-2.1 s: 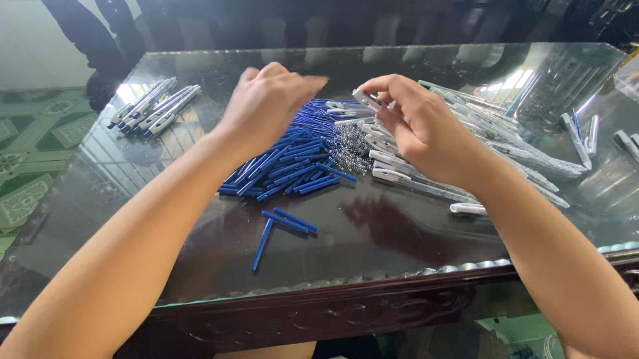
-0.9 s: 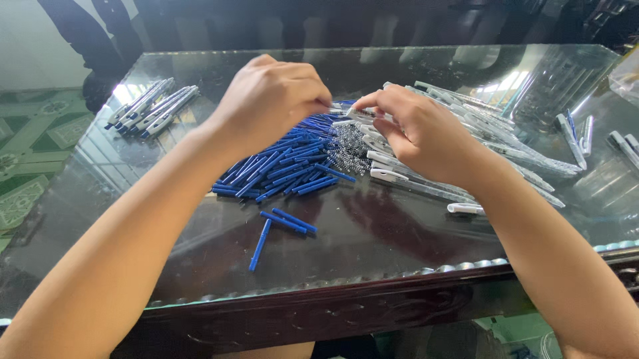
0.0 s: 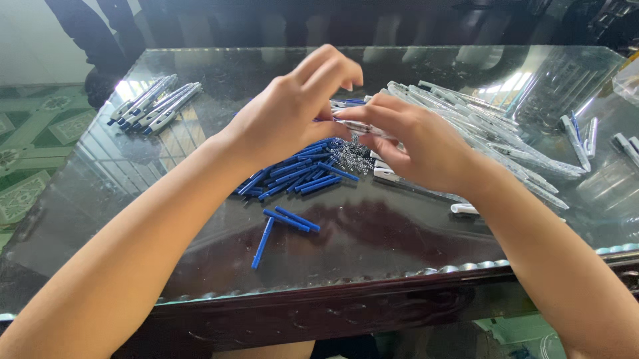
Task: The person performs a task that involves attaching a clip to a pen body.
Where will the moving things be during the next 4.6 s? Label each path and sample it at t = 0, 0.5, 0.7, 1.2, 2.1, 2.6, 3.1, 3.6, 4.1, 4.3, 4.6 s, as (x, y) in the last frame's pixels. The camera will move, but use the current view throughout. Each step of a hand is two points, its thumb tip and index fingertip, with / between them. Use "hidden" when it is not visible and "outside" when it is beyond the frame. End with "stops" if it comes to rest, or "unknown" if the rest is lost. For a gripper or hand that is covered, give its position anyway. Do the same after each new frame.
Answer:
clear pen barrel with white clip: (369, 129) (369, 125) (368, 124) (368, 125) (369, 122) (383, 113) (384, 110) (387, 105) (387, 104) (387, 104) (387, 109)
thin blue ink refill: hidden hidden hidden hidden (311, 102) (335, 98) (332, 94) (333, 87) (336, 88) (335, 88) (338, 96)
blue plastic plunger tube: hidden hidden hidden (268, 128) (282, 46) (291, 61) (284, 57) (293, 78) (292, 83) stops
left hand: (352, 130)/(352, 90) (342, 124)/(336, 71) (251, 118)/(262, 118) (270, 124)/(270, 124) (292, 76)/(291, 80) (298, 79)/(300, 35) (293, 72)/(292, 34) (288, 97)/(290, 86) (283, 96)/(290, 87) (282, 97)/(290, 88) (278, 89)/(287, 82)
right hand: (371, 138)/(339, 114) (374, 136)/(342, 122) (374, 133)/(351, 114) (374, 135)/(350, 118) (378, 131)/(354, 116) (378, 122)/(357, 105) (381, 119)/(359, 104) (387, 117)/(365, 100) (387, 115)/(366, 99) (388, 116)/(366, 100) (392, 119)/(368, 103)

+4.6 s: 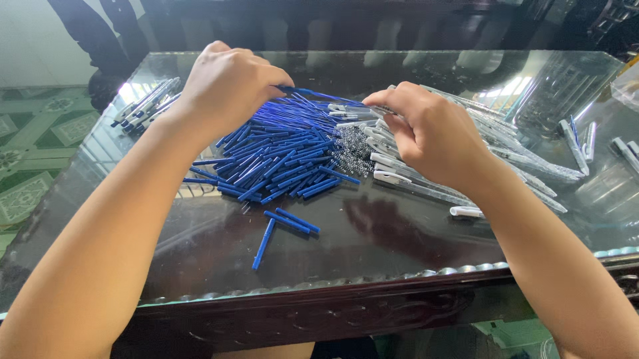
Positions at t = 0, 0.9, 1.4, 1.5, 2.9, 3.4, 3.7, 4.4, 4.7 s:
clear pen barrel with white clip: (387, 112) (393, 120) (396, 122) (396, 122) (361, 133) (156, 96) hidden hidden hidden
blue plastic plunger tube: (295, 90) (343, 119) hidden hidden hidden hidden hidden hidden hidden
clear pen barrel with white clip: (424, 190) (424, 190) (424, 190) (424, 190) (424, 190) (424, 190) (424, 190) (418, 188) (383, 146)
left hand: (280, 92)/(289, 85) (353, 132)/(346, 124) (351, 126)/(333, 138) (352, 123)/(339, 141) (336, 137)/(327, 141) (146, 107)/(131, 109) (175, 97)/(136, 94) (340, 157)/(334, 150) (343, 139)/(339, 135)
right hand: (393, 121)/(369, 106) (367, 127)/(367, 108) (367, 128)/(365, 112) (367, 128)/(365, 111) (356, 146)/(344, 103) (366, 138)/(366, 116) (377, 167)/(382, 149) (384, 182)/(395, 182) (383, 139)/(381, 154)

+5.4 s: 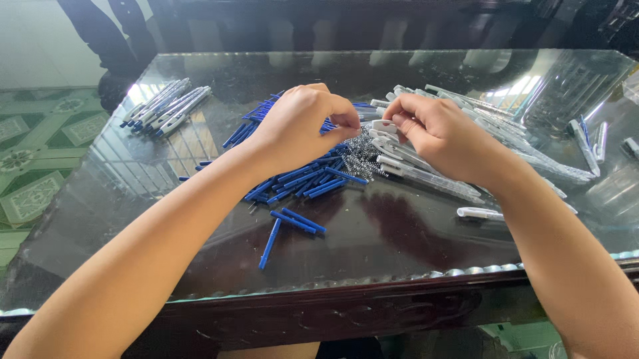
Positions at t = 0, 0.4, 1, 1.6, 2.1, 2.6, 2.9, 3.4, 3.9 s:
clear pen barrel with white clip: (393, 129) (391, 134) (391, 119) (398, 125) (396, 125) (392, 121) (395, 121) (400, 125) (406, 134)
thin blue ink refill: hidden hidden hidden (336, 102) (345, 98) (354, 107) (352, 116) (348, 118) hidden
left hand: (354, 131)/(354, 132) (359, 127)/(363, 124) (298, 118)/(304, 127) (285, 64)/(294, 79) (284, 64)/(304, 73) (322, 91)/(329, 97) (315, 119)/(307, 112) (283, 135)/(284, 128) (335, 95)/(340, 77)
right hand: (395, 120)/(391, 138) (388, 121)/(384, 139) (382, 121)/(375, 124) (401, 120)/(384, 121) (398, 122)/(377, 120) (387, 125)/(361, 109) (390, 126)/(363, 117) (388, 129)/(361, 118) (379, 132)/(353, 121)

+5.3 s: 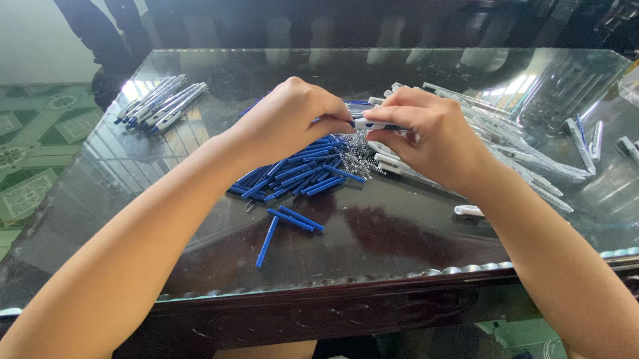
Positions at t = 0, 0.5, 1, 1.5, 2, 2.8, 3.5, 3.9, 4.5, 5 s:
clear pen barrel with white clip: hidden (343, 83) (160, 92) (157, 95) hidden hidden hidden hidden hidden hidden
clear pen barrel with white clip: hidden hidden hidden hidden hidden hidden (409, 160) (412, 142) (404, 129) (405, 118)
left hand: (351, 128)/(344, 132) (299, 79)/(290, 93) (138, 97)/(110, 93) (157, 94)/(125, 104) (154, 85)/(130, 95) (162, 84)/(138, 88) (178, 60)/(160, 65) (367, 137)/(375, 118) (372, 123)/(368, 124) (359, 115)/(358, 114)
right hand: (368, 140)/(364, 120) (381, 136)/(380, 87) (396, 145)/(402, 145) (429, 166)/(448, 166) (425, 158)/(421, 163) (397, 156)/(405, 161) (397, 171)/(400, 173) (379, 152)/(379, 153) (378, 139)/(365, 108) (398, 121)/(376, 110)

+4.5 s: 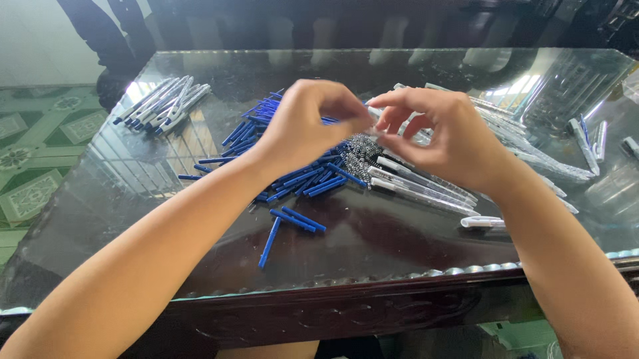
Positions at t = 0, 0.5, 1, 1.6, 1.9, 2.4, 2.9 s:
clear pen barrel with white clip: (407, 130) (408, 118) (413, 118) (414, 121) (421, 111) (413, 111) (404, 118)
left hand: (376, 123)/(371, 124) (362, 115)/(361, 115) (361, 114)/(363, 114) (369, 108)/(364, 111) (333, 133)/(333, 145) (332, 141)/(342, 149) (271, 122)/(295, 116)
right hand: (381, 139)/(368, 108) (401, 121)/(380, 111) (403, 120)/(384, 111) (388, 124)/(375, 107) (411, 97)/(399, 43) (406, 109)/(384, 86) (398, 125)/(377, 109)

